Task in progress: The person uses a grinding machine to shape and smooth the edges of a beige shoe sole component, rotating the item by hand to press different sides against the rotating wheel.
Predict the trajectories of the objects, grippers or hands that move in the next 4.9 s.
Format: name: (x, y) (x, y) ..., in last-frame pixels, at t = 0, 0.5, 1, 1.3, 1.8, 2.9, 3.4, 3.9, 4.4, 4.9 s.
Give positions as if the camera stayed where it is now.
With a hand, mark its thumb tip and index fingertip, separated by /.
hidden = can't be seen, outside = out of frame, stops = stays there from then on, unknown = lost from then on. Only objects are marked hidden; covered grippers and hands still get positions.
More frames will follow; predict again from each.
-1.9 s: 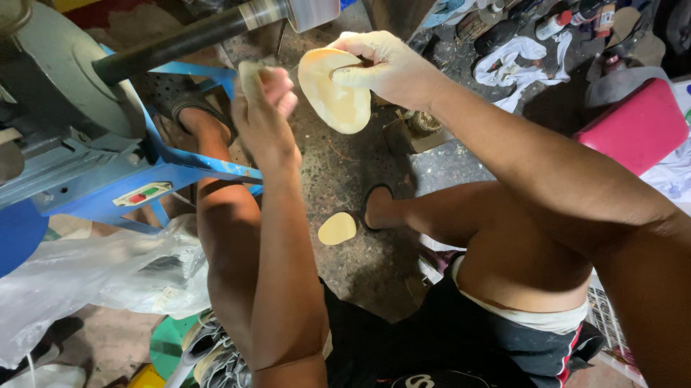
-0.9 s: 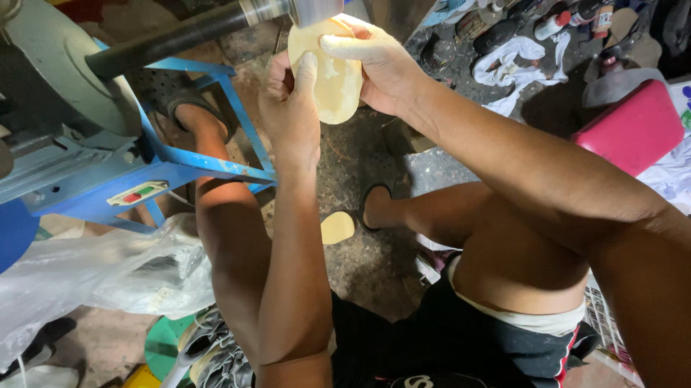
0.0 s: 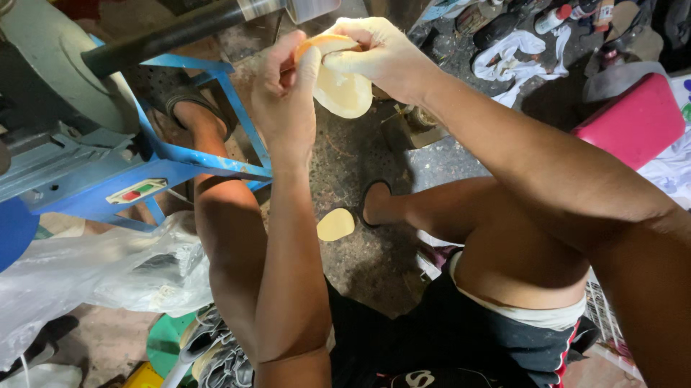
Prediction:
beige rubber sole piece: (339, 79) (349, 52) (354, 63) (357, 91) (352, 73) (317, 57) (311, 59) (312, 57) (321, 61) (322, 55)
left hand: (311, 56)/(302, 40) (323, 69)/(318, 63) (303, 61)/(295, 51) (322, 62)/(318, 56) (302, 68)/(304, 62) (288, 62)/(293, 61) (284, 71)/(286, 71) (285, 73)/(287, 70) (294, 74)/(296, 73) (295, 69)/(297, 68)
right hand: (332, 67)/(318, 56) (338, 74)/(336, 53) (353, 67)/(349, 53) (348, 69)/(339, 68) (347, 44)/(339, 47) (316, 45)/(302, 25) (322, 51)/(305, 30) (325, 46)/(303, 21) (332, 51)/(307, 27) (334, 42)/(311, 25)

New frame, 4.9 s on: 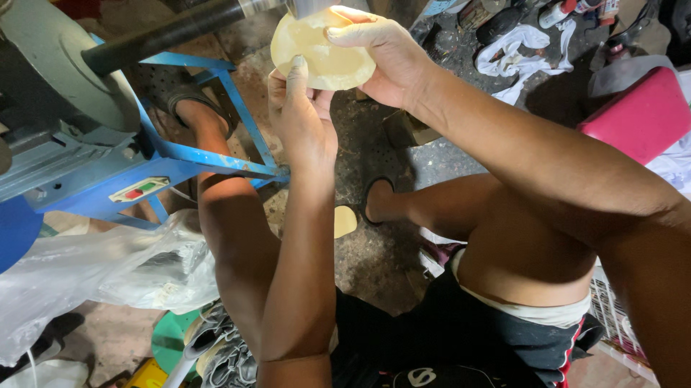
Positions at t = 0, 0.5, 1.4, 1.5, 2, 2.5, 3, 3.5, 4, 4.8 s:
beige rubber sole piece: (322, 50) (323, 68) (320, 58) (322, 58) (316, 61) (315, 57) (321, 61) (317, 61) (317, 65) (315, 57)
right hand: (333, 35)/(310, 18) (332, 34)/(325, 44) (321, 44)/(306, 20) (324, 46)/(307, 21) (338, 24)/(331, 29) (324, 34)/(308, 15) (330, 45)/(312, 21) (325, 30)/(307, 12) (332, 31)/(323, 41) (323, 32)/(305, 11)

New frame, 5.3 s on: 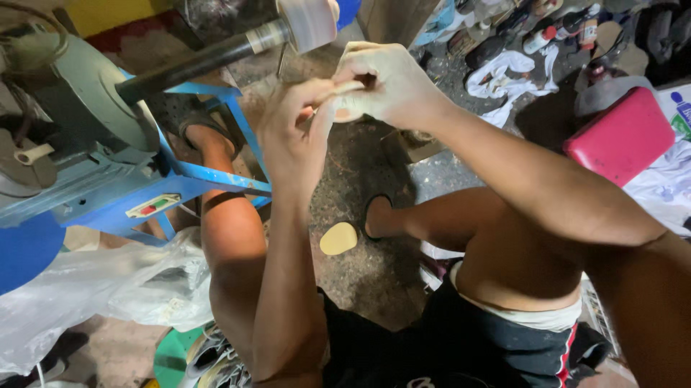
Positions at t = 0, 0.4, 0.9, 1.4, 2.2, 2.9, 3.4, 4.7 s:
beige rubber sole piece: (343, 101) (371, 116) (344, 128) (342, 139) (326, 104) (328, 97) (324, 88) (327, 90)
left hand: (330, 104)/(324, 91) (351, 159)/(348, 142) (327, 179)/(291, 153) (324, 159)/(318, 154) (295, 95)/(302, 100) (298, 85)/(305, 89) (294, 78)/(300, 86) (297, 89)/(300, 90)
right hand: (337, 105)/(341, 91) (366, 139)/(375, 126) (351, 149)/(347, 140) (331, 156)/(338, 143) (317, 88)/(304, 75) (320, 74)/(306, 57) (315, 68)/(307, 54) (323, 72)/(308, 60)

